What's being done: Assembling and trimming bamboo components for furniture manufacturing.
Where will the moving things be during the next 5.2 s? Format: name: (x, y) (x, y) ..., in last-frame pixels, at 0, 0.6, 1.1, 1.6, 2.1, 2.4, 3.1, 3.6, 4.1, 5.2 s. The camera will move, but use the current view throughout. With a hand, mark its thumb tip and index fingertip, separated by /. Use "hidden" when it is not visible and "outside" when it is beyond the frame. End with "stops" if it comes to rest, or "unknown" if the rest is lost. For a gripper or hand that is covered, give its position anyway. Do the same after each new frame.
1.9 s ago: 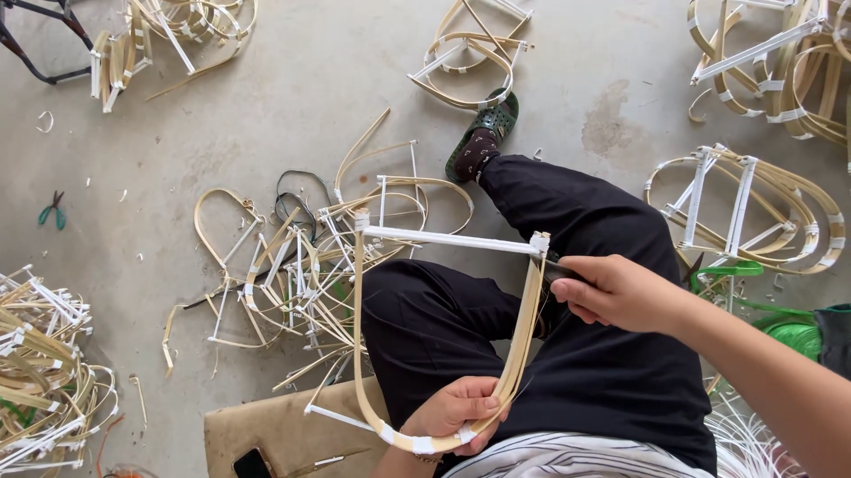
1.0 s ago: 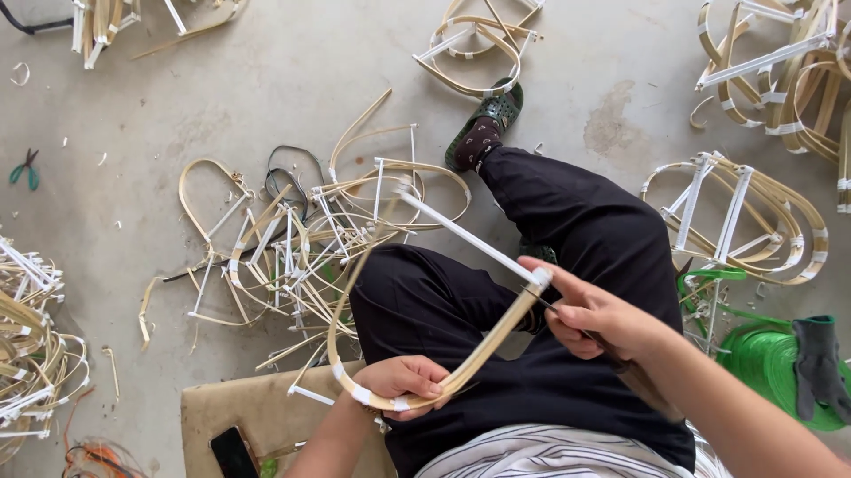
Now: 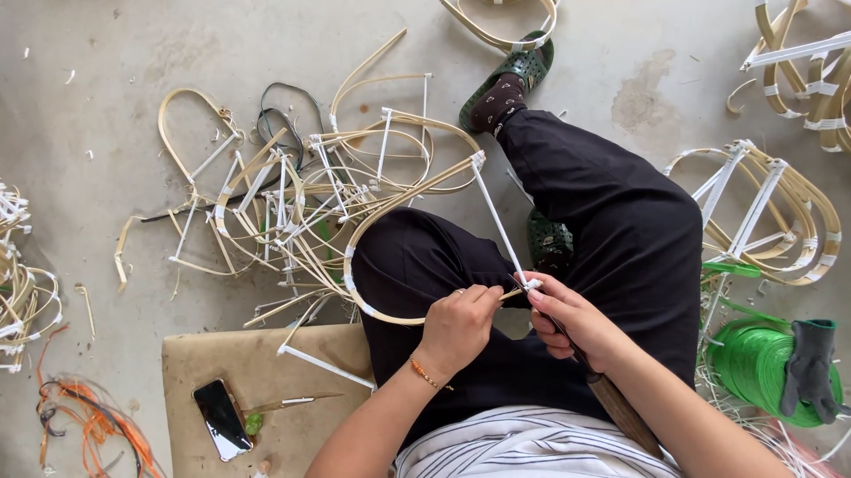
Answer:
U-shaped bamboo frame with white crossbar: (436, 250) (436, 251) (433, 246) (439, 239) (444, 220) (439, 204) (455, 212) (433, 182) (490, 137) (518, 192)
wooden-handled knife: (588, 370) (582, 367) (598, 362) (576, 351) (576, 362) (563, 374) (573, 381) (570, 337) (757, 273) hidden
thin bamboo strip offcut: hidden hidden hidden hidden hidden hidden (550, 215) (534, 172) (702, 160) hidden
left hand: (500, 304)/(500, 291) (499, 302)/(496, 297) (499, 284)/(501, 281) (330, 318)/(356, 298) (410, 319)/(401, 309) (458, 305)/(447, 302) (479, 307)/(467, 311) (492, 264)/(482, 272) (442, 210)/(464, 219) (433, 279)/(444, 275)
right hand: (534, 291)/(515, 279) (518, 285)/(524, 302) (565, 270)/(539, 282) (529, 270)/(509, 277) (538, 295)/(515, 295) (510, 322)/(503, 254) (512, 323)/(491, 274) (513, 272)/(503, 217) (769, 189)/(777, 172) (615, 225)/(584, 198)

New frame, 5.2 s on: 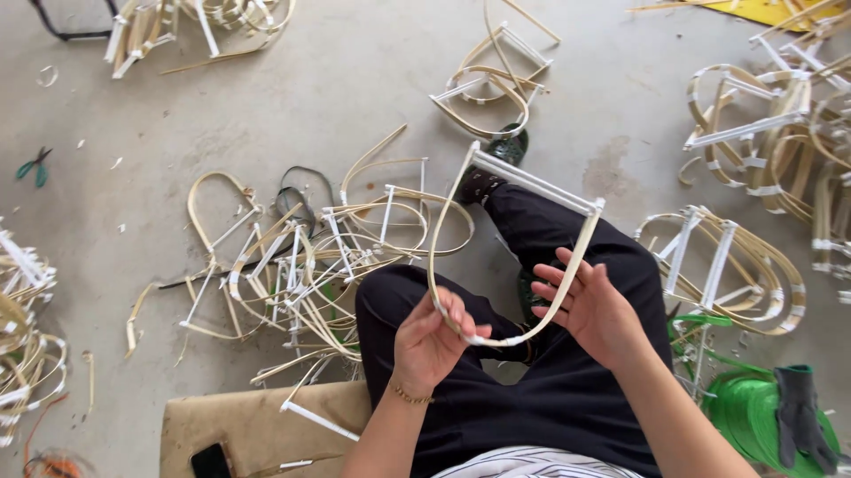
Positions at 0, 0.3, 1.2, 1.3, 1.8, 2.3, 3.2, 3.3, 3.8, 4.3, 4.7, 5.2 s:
U-shaped bamboo frame with white crossbar: (509, 252) (507, 290) (488, 92) (473, 101) stops
wooden-handled knife: hidden hidden hidden hidden hidden hidden hidden hidden hidden hidden (666, 397) (633, 400)
U-shaped bamboo frame with white crossbar: (425, 222) (425, 222) (425, 222) (425, 222) (425, 222) (380, 165) (500, 285) (516, 289) (521, 345) (565, 372) (491, 245) (484, 250)
left hand: (435, 314)/(444, 310) (448, 312)/(455, 294) (316, 289)/(324, 280) (335, 288)/(341, 284) (426, 262)/(422, 246) (361, 208)/(367, 206) (473, 306)/(501, 286) (480, 311)/(508, 288) (480, 273)/(471, 216) (548, 287)/(546, 259) (493, 274)/(496, 268) (541, 325)/(548, 320)
right hand: (587, 269)/(561, 250) (571, 293)/(566, 259) (496, 149)/(513, 140) (481, 208)/(489, 190) (507, 284)/(501, 281) (522, 283)/(514, 277) (553, 276)/(554, 265) (550, 283)/(546, 262) (585, 321)/(579, 309) (657, 368)/(644, 348) (785, 358)/(781, 353) (615, 412)/(631, 398)

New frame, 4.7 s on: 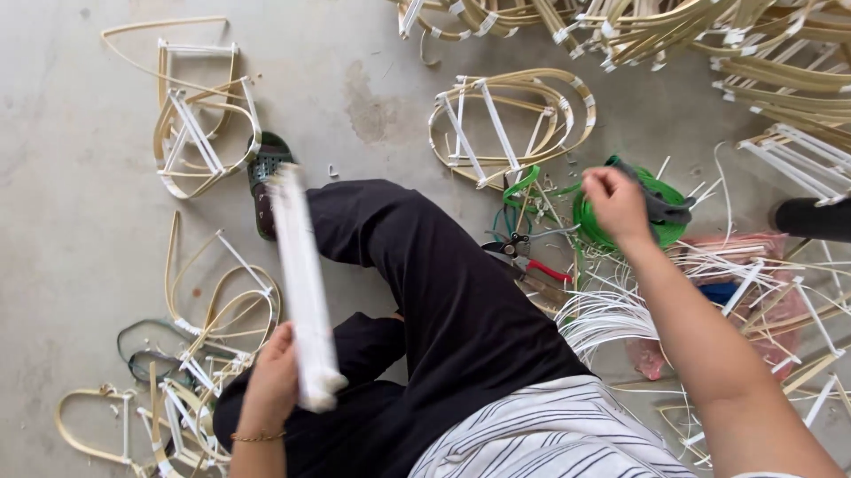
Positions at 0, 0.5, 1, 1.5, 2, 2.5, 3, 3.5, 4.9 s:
wooden-handled knife: (535, 284) (531, 287) (578, 274) (405, 393) (405, 451) (417, 446) (419, 436) (400, 428) (380, 392)
U-shaped bamboo frame with white crossbar: (300, 299) (282, 324) (345, 312) (324, 346) (355, 362) (386, 354) (385, 354) (328, 360) (351, 350)
left hand: (309, 337)/(313, 323) (376, 347)/(384, 330) (370, 364)/(373, 333) (356, 412)/(359, 373) (354, 432)/(357, 395) (361, 436)/(365, 395) (365, 429)/(369, 391) (352, 421)/(350, 385) (355, 415)/(359, 384)
right hand: (585, 183)/(582, 177) (532, 299)/(535, 278) (571, 277)/(573, 277) (425, 384)/(390, 357) (388, 419)/(364, 370) (387, 416)/(371, 368) (381, 412)/(363, 371) (372, 403)/(364, 386) (361, 384)/(373, 376)

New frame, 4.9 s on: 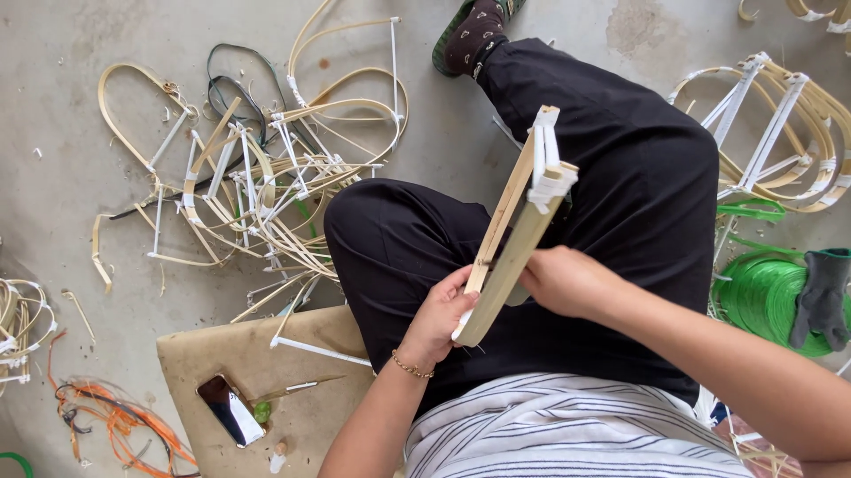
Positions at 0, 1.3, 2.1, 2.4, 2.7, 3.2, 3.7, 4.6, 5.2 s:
wooden-handled knife: (585, 299) (585, 288) (590, 278) (588, 290) (591, 296) (593, 290) (599, 280) (601, 288) (594, 293)
U-shaped bamboo frame with white crossbar: (512, 232) (510, 229) (503, 226) (489, 223) (496, 227) stops
right hand: (514, 271)/(519, 270) (515, 263)/(513, 260) (507, 250)/(505, 248) (503, 266)/(497, 252) (504, 273)/(495, 255) (505, 265)/(499, 251) (508, 258)/(509, 255) (508, 260)/(503, 250) (507, 270)/(501, 256)

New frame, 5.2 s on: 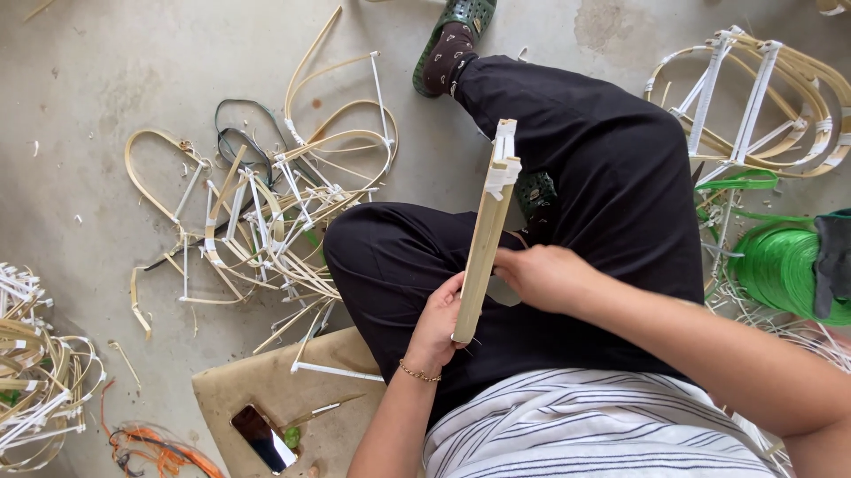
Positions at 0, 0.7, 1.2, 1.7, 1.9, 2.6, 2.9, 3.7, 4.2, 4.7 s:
wooden-handled knife: (588, 285) (592, 285) (576, 296) (575, 271) (574, 273) (590, 255) (637, 265) (560, 245) (619, 332) (624, 358)
U-shaped bamboo frame with white crossbar: (487, 232) (490, 235) (474, 232) (457, 246) (466, 243) (477, 241) (456, 251) (644, 236) (595, 258) (515, 296)
left hand: (474, 290)/(482, 272) (474, 291)/(481, 271) (473, 294)/(479, 278) (474, 294)/(482, 270) (473, 294)/(481, 273) (474, 296)/(480, 271) (457, 300)/(474, 276) (515, 265)/(530, 239) (465, 258)/(470, 251) (472, 297)/(475, 294)
right hand: (499, 272)/(493, 260) (498, 274)/(496, 266) (494, 283)/(485, 271) (495, 238)/(492, 231) (498, 260)/(498, 250) (503, 230)/(504, 224) (590, 200)/(570, 212) (516, 219)/(511, 220) (551, 268)/(517, 229) (522, 308)/(493, 241)

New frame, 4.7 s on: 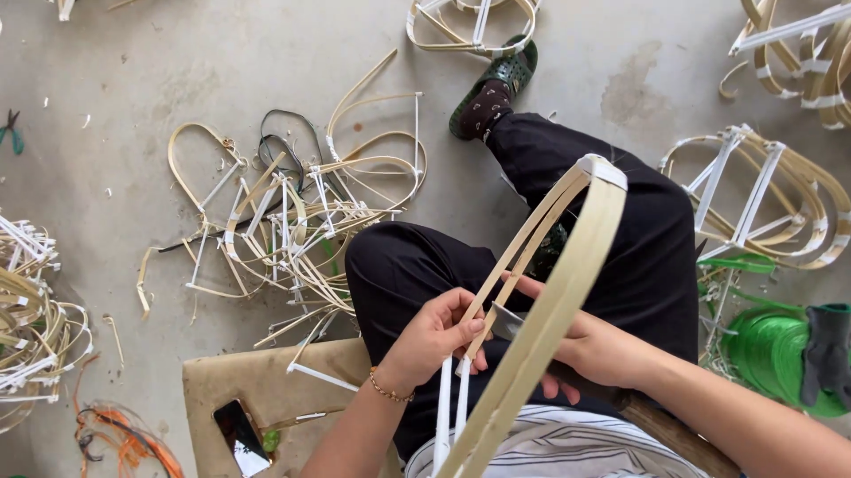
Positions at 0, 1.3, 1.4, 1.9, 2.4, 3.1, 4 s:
wooden-handled knife: (614, 396) (642, 373) (629, 403) (634, 408) (646, 370) (651, 343) (670, 317)
U-shaped bamboo frame with white crossbar: (521, 325) (511, 341) (507, 330) (494, 328) (512, 340) (519, 343) (482, 291)
left hand: (482, 319)/(485, 318) (476, 344)/(479, 344) (478, 338)/(482, 336) (473, 341)/(479, 342) (477, 357)/(482, 357) (485, 361)/(490, 361) (479, 346)/(493, 341)
right hand: (527, 335)/(508, 273) (549, 309)/(529, 278) (535, 330)/(517, 300) (537, 330)/(519, 293) (552, 296)/(539, 275) (567, 298)/(590, 252) (562, 278)/(555, 239)

